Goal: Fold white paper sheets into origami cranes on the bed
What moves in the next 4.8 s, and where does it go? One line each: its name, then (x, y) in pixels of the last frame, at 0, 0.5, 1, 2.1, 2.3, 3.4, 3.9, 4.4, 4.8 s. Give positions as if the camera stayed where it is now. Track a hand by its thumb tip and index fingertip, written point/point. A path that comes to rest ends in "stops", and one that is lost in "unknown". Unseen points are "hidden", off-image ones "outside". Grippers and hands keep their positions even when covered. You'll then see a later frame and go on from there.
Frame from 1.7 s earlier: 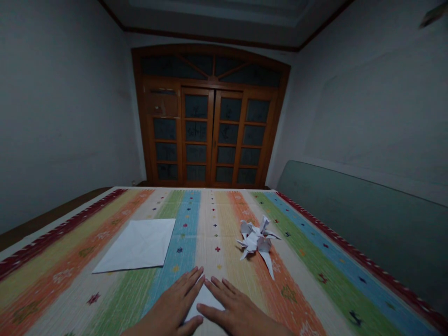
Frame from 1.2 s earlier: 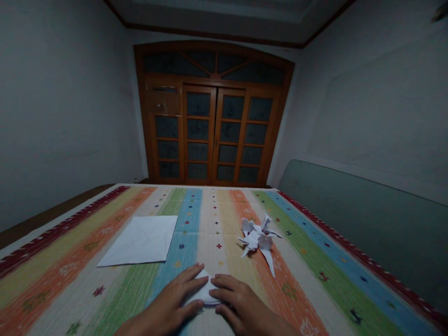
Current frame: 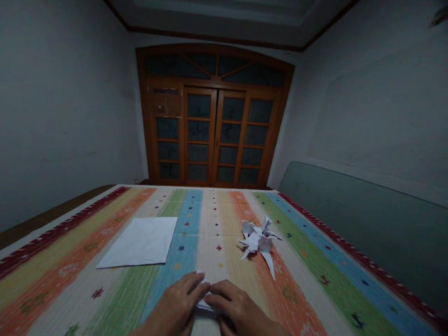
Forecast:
left hand: (184, 315)/(211, 286) (184, 308)/(210, 284) (190, 303)/(211, 283) (185, 302)/(211, 288) (187, 317)/(208, 290) (193, 289)/(202, 276) (195, 288)/(204, 277) (198, 292)/(209, 279) (200, 286)/(208, 270)
right hand: (223, 322)/(202, 305) (222, 317)/(203, 299) (224, 306)/(209, 291) (232, 310)/(209, 291) (231, 313)/(211, 291) (225, 290)/(216, 275) (226, 291)/(216, 271) (224, 290)/(213, 274) (224, 287)/(219, 264)

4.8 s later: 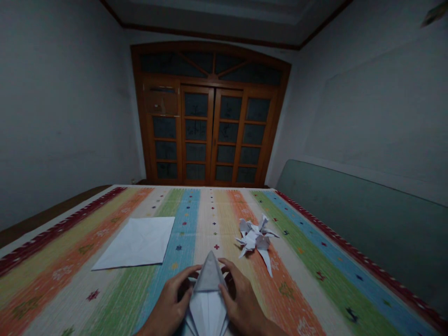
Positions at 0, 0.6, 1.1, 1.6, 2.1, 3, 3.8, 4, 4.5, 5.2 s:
partly folded white paper: (208, 297) (207, 301) (206, 303) (207, 303) (208, 308) (209, 304) (206, 304) (205, 303) (209, 291) (210, 283)
left hand: (198, 286)/(205, 269) (194, 295)/(203, 272) (195, 295)/(203, 298) (192, 300)/(198, 312) (192, 301)/(200, 313) (195, 300)/(207, 309) (194, 329)/(205, 298) (193, 332)/(206, 295) (193, 311)/(202, 307) (192, 311)/(207, 289)
right hand: (221, 286)/(216, 262) (221, 286)/(215, 270) (221, 296)/(210, 285) (221, 298)/(212, 277) (217, 298)/(214, 302) (226, 303)/(208, 303) outside/(207, 309) outside/(208, 311) (211, 335)/(210, 312) (217, 303)/(213, 307)

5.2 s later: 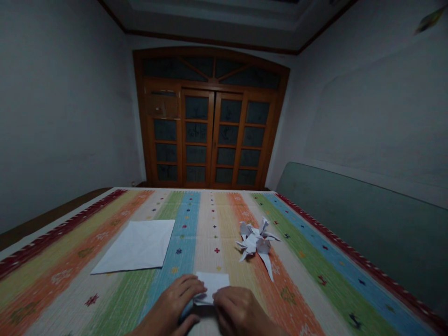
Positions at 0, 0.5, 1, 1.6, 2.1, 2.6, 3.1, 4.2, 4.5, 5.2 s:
partly folded white paper: (211, 287) (209, 290) (206, 296) (213, 292) (213, 298) (207, 302) (207, 304) (210, 301) stops
left hand: (192, 317)/(207, 293) (192, 294)/(198, 288) (193, 277)/(195, 271) (199, 319)/(211, 299) (196, 315)/(207, 299) (183, 306)/(201, 284) (196, 290)/(206, 283) (199, 295)/(206, 267) (196, 294)/(202, 263) (196, 296)/(208, 296)
right hand: (218, 308)/(213, 312) (222, 288)/(220, 292) (217, 285)/(219, 271) (222, 295)/(216, 296) (232, 295)/(215, 280) (225, 294)/(214, 288) (223, 294)/(213, 286) (221, 289)/(213, 269) (220, 290)/(218, 266) (220, 300)/(207, 297)

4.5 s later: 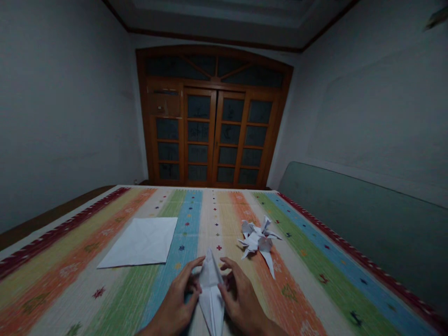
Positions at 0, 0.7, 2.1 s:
left hand: (199, 289)/(205, 260) (198, 291)/(210, 292) (199, 306)/(215, 305)
right hand: (222, 287)/(220, 263) (222, 296)/(210, 293) (226, 307)/(212, 304)

